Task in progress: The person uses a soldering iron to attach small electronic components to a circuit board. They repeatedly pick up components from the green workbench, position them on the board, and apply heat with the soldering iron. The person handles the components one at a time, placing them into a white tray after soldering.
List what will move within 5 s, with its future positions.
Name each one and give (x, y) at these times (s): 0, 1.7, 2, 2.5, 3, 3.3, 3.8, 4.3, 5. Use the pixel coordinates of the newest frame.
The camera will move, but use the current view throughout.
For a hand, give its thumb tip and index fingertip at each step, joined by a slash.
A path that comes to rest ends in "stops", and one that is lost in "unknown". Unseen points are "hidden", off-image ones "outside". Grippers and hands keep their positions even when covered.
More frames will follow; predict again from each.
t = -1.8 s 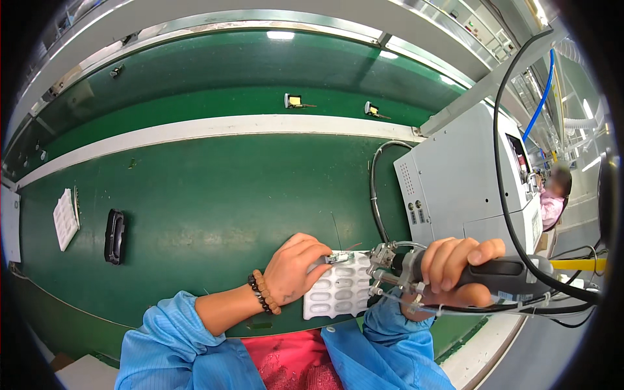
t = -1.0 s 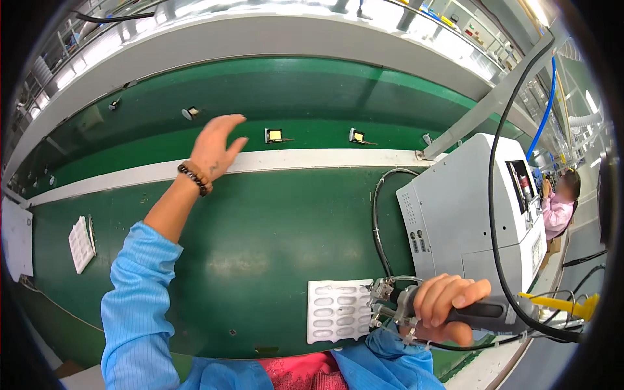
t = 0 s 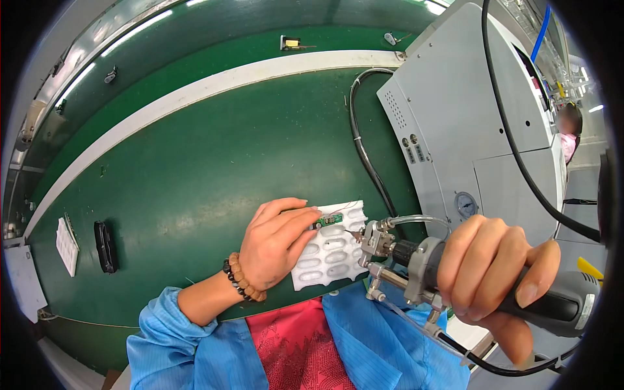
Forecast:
gray corded handheld power tool: (492, 279) (490, 294) (483, 285) (486, 272) (487, 275) (462, 263) (432, 241) (416, 243) (495, 290)
small circuit board with wires: (330, 220) (317, 216) (167, 64) (60, 124) stops
small circuit board with wires: (291, 43) (291, 43) (291, 43) (236, 49) (339, 217) (327, 216) (319, 216) (321, 221) (335, 222)
left hand: (311, 234)/(316, 215) (298, 229)/(295, 209) (177, 68)/(171, 51) (229, 71)/(226, 55) (320, 236)/(327, 218) (318, 233)/(322, 213) (317, 235)/(320, 213) (316, 236)/(320, 215) (309, 227)/(309, 208)
right hand: (504, 368)/(526, 290) (501, 366)/(520, 304) (482, 357)/(496, 301) (490, 353)/(504, 293) (505, 370)/(520, 304) (478, 334)/(482, 285) (443, 328)/(460, 260) (417, 342)/(434, 260) (507, 356)/(520, 291)

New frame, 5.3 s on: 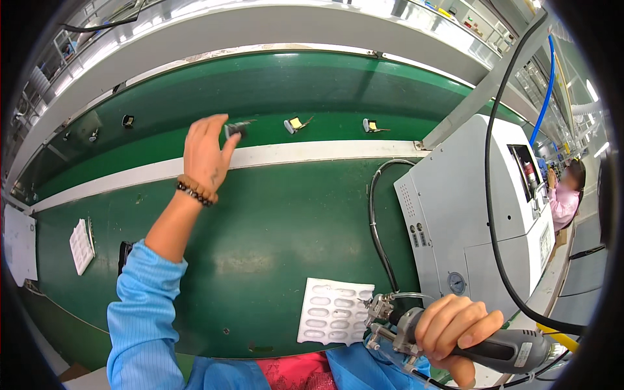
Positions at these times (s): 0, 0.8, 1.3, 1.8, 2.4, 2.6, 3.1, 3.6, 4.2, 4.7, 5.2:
gray corded handheld power tool: (458, 339) (466, 322) (450, 326) (447, 323) (394, 312) (399, 308) (392, 304) (389, 308) (386, 305) (420, 331) (411, 366)
small circuit board with wires: (235, 130) (209, 75) stops
small circuit board with wires: (293, 125) (334, 225) (345, 293) (329, 288) (316, 290) stops
left hand: (240, 142)/(232, 123) (316, 233)/(322, 219) (326, 299)/(334, 287) (316, 292)/(323, 278) stops
right hand: outside/(468, 346) (466, 365)/(469, 330) (452, 385)/(460, 329) (457, 385)/(457, 320) (412, 362)/(402, 293) (420, 363)/(409, 297) (409, 368)/(398, 300) (404, 371)/(397, 304) (395, 367)/(390, 302) (444, 385)/(443, 321) outside/(434, 343)

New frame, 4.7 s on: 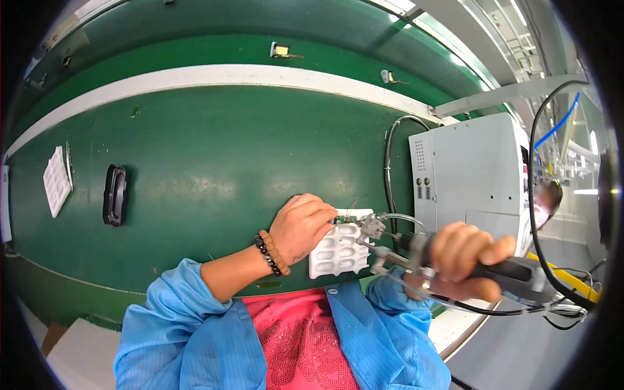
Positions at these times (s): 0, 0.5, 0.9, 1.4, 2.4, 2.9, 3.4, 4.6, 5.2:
gray corded handheld power tool: (468, 264) (465, 291) (471, 269) (479, 270) (480, 294) (476, 303) (473, 295) (446, 250) (440, 250)
small circuit board with wires: (344, 219) (346, 223) (353, 235) (377, 253) (133, 29) stops
small circuit board with wires: (280, 51) (280, 51) (280, 51) (280, 51) (212, 45) (358, 207) (367, 216) (342, 221) (341, 222)
left hand: (330, 228)/(335, 215) (333, 226)/(338, 215) (332, 223)/(335, 211) (332, 216)/(331, 202) (208, 53)/(210, 44) (336, 209)/(342, 191) (339, 221)/(345, 210) (328, 234)/(334, 218) (331, 234)/(335, 219)
right hand: (487, 307)/(485, 258) (480, 317)/(476, 275) (481, 291)/(473, 251) (485, 291)/(474, 249) (466, 325)/(472, 283) (458, 334)/(473, 290) (458, 330)/(470, 285) (445, 310)/(451, 243) (438, 309)/(445, 256)

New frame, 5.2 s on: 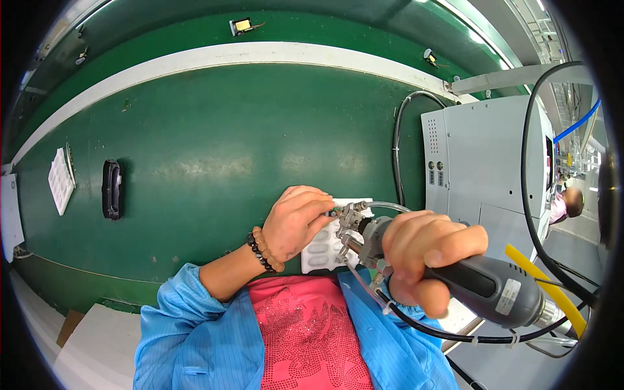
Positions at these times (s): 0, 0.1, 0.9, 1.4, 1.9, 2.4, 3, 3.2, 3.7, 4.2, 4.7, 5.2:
gray corded handheld power tool: (439, 265) (470, 295) (487, 326) (481, 324) (472, 318) (458, 283) (444, 273) (436, 271) (479, 324) (470, 324) stops
small circuit board with wires: (335, 212) (345, 213) outside stops
small circuit board with wires: (241, 26) (241, 26) (221, 23) (371, 159) (364, 222) (347, 217) (340, 214) (337, 215) (351, 217) outside outside outside
small circuit board with wires: (430, 57) (430, 57) (430, 57) (430, 57) (430, 57) (430, 57) (430, 57) (430, 57) (430, 57) (430, 57) (322, 23) (336, 209)
left hand: (330, 221)/(334, 204) (333, 221)/(336, 205) (217, 36)/(219, 22) (306, 154)/(313, 134) (328, 219)/(335, 202) (325, 219)/(330, 204) (325, 221)/(331, 207) (325, 220)/(330, 207) (329, 219)/(332, 204) (283, 16)/(277, 4) (324, 31)/(331, 20) (333, 219)/(346, 207)
right hand: (424, 337)/(444, 273) (456, 359)/(475, 299) (473, 379)/(492, 329) (458, 378)/(478, 330) (447, 375)/(469, 320) (438, 343)/(457, 274) (420, 334)/(438, 267) (407, 326)/(422, 268) (461, 377)/(477, 331) (442, 364)/(458, 327) (447, 353)/(457, 325) (447, 372)/(461, 327)

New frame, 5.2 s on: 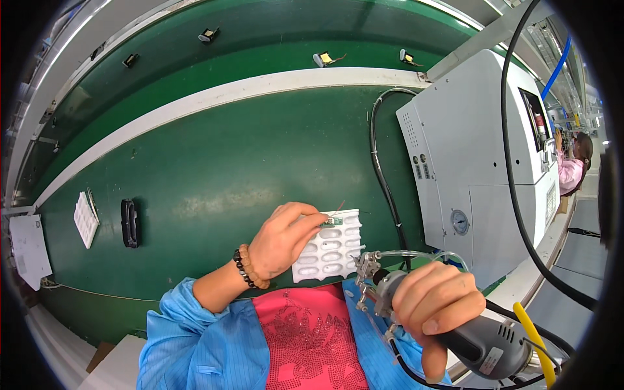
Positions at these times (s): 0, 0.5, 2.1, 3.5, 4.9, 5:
gray corded handheld power tool: (444, 317) (427, 294) (436, 328) (437, 323) (387, 283) (399, 289)
small circuit board with wires: (331, 222) (323, 223) (320, 237) (115, 69) stops
small circuit board with wires: (323, 59) (323, 59) (323, 59) (333, 240) (309, 237) (314, 238)
left hand: (314, 230)/(322, 217) (315, 234)/(315, 219) (322, 243)/(322, 228) (316, 245)/(324, 235) (316, 243)/(320, 229) (318, 243)/(322, 230)
right hand: (418, 379)/(432, 325) (413, 363)/(420, 301) (417, 388)/(435, 339) (413, 380)/(426, 334) (368, 345)/(387, 285) (380, 354)/(398, 294)

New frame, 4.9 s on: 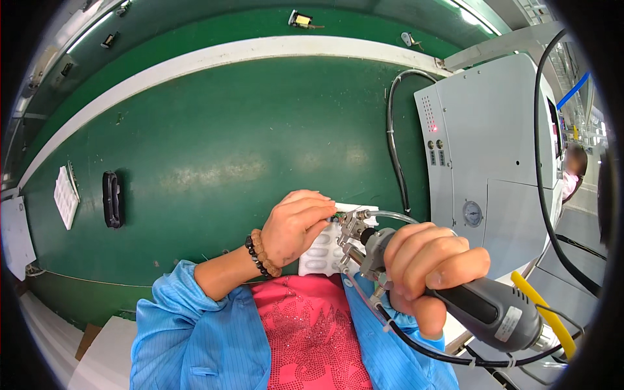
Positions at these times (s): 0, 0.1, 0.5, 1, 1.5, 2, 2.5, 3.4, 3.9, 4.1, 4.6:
gray corded handheld power tool: (444, 280) (453, 287) (486, 337) (483, 326) (478, 320) (474, 300) (457, 281) (489, 332) (481, 325) (480, 319) (480, 320)
small circuit board with wires: (337, 218) (343, 219) (336, 164) (138, 20) stops
small circuit board with wires: (300, 19) (300, 19) (300, 19) (280, 17) (396, 186) (363, 218) (345, 213) (354, 218) outside outside outside
small circuit board with wires: (408, 40) (408, 40) (408, 40) (408, 40) (408, 40) (408, 40) (408, 40) (408, 40) (408, 40) (332, 7) (368, 97)
left hand: (327, 223)/(334, 209) (329, 224)/(336, 209) (310, 171)/(309, 151) (261, 26)/(270, 13) (325, 188)/(337, 173) (330, 226)/(337, 211) (330, 225)/(335, 210) (332, 223)/(335, 208) (239, 8)/outside (296, 31)/(299, 16) (325, 110)/(331, 90)
right hand: (422, 349)/(441, 281) (430, 356)/(450, 291) outside/(491, 349) (462, 378)/(478, 339) (455, 365)/(469, 335) (454, 364)/(471, 304) (442, 358)/(458, 291) outside/(494, 348) (454, 364)/(468, 335) (450, 358)/(464, 330) (456, 366)/(467, 331)

